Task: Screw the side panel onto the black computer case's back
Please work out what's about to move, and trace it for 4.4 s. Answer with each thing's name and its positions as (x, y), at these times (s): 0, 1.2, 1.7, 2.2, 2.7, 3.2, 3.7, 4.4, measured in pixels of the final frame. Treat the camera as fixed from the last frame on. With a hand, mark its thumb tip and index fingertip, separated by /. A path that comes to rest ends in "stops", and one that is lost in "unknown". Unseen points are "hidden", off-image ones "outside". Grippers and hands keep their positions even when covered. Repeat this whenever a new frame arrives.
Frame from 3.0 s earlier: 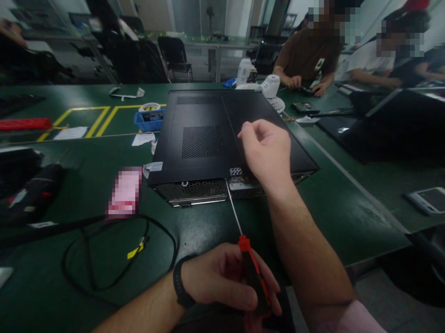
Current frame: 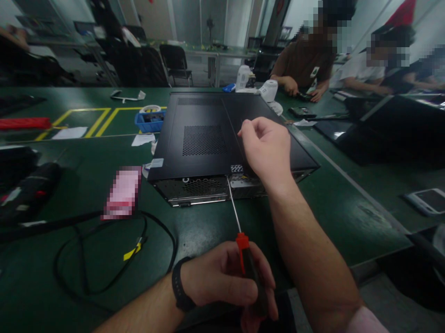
left hand: (254, 297)/(272, 287) (254, 309)/(270, 292) (253, 301)/(279, 290) (253, 303)/(272, 293) (252, 304)/(266, 296) (253, 314)/(267, 296) (254, 316)/(269, 294) (255, 317)/(264, 295)

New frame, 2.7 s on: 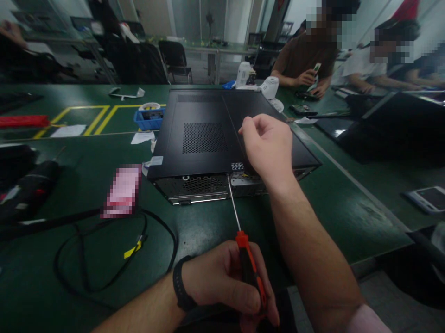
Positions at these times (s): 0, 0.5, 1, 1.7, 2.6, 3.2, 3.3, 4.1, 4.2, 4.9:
left hand: (254, 302)/(268, 295) (255, 313)/(269, 294) (255, 314)/(270, 292) (257, 316)/(265, 293) (255, 311)/(279, 292) (259, 311)/(276, 295) (259, 311)/(271, 303) (258, 303)/(281, 286) (260, 305)/(284, 288) (258, 298)/(271, 292)

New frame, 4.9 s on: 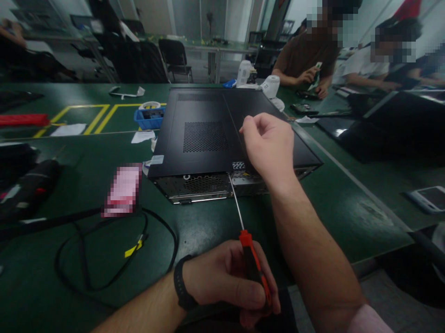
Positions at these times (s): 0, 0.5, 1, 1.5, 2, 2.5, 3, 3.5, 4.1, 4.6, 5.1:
left hand: (260, 298)/(273, 292) (262, 312)/(273, 292) (260, 311)/(275, 288) (260, 317)/(275, 294) (261, 313)/(281, 294) (261, 313)/(285, 293) (257, 310)/(270, 294) (259, 318)/(269, 291) (258, 310)/(271, 296) (256, 310)/(268, 293) (261, 313)/(274, 301)

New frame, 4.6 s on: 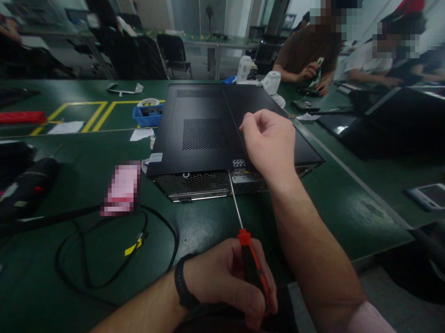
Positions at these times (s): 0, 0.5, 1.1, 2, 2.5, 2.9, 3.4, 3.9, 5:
left hand: (257, 310)/(269, 291) (262, 312)/(274, 299) (260, 309)/(273, 291) (261, 318)/(272, 290) (261, 320)/(277, 295) (263, 308)/(280, 285) (261, 317)/(272, 286) (261, 312)/(272, 296) (259, 316)/(267, 286)

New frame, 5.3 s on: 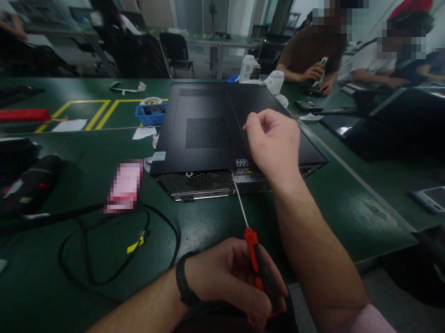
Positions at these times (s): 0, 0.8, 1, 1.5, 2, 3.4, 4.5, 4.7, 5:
left hand: (268, 318)/(280, 294) (272, 318)/(281, 295) (272, 315)/(279, 297) (273, 313)/(295, 294) (269, 315)/(286, 294) (268, 312)/(292, 294) (268, 313)/(271, 291) (267, 315)/(280, 289) (261, 327)/(270, 290)

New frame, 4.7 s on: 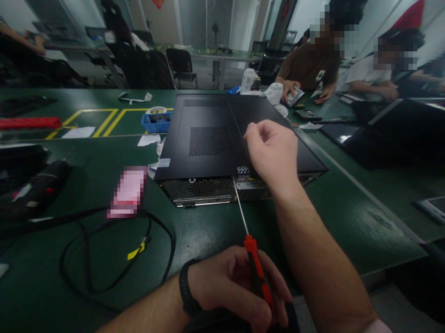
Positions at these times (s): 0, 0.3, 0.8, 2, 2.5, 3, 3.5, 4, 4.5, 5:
red and black screwdriver: (251, 247) (249, 247) (248, 247) (248, 247) (248, 247) (251, 249) (266, 247) (267, 245) stops
left hand: (269, 325)/(282, 299) outside/(272, 301) (265, 331)/(275, 309) (257, 327)/(263, 291) (258, 323)/(264, 291) (250, 259)/(251, 267) (222, 187)/(216, 186) (228, 180)/(230, 161) stops
right hand: (250, 126)/(249, 144) (250, 125)/(248, 144) (251, 127)/(248, 143) (257, 124)/(252, 143) (268, 314)/(277, 263) (254, 294)/(260, 279) (288, 290)/(279, 261) (282, 281)/(280, 256) (278, 278)/(282, 254) (276, 279)/(281, 258)

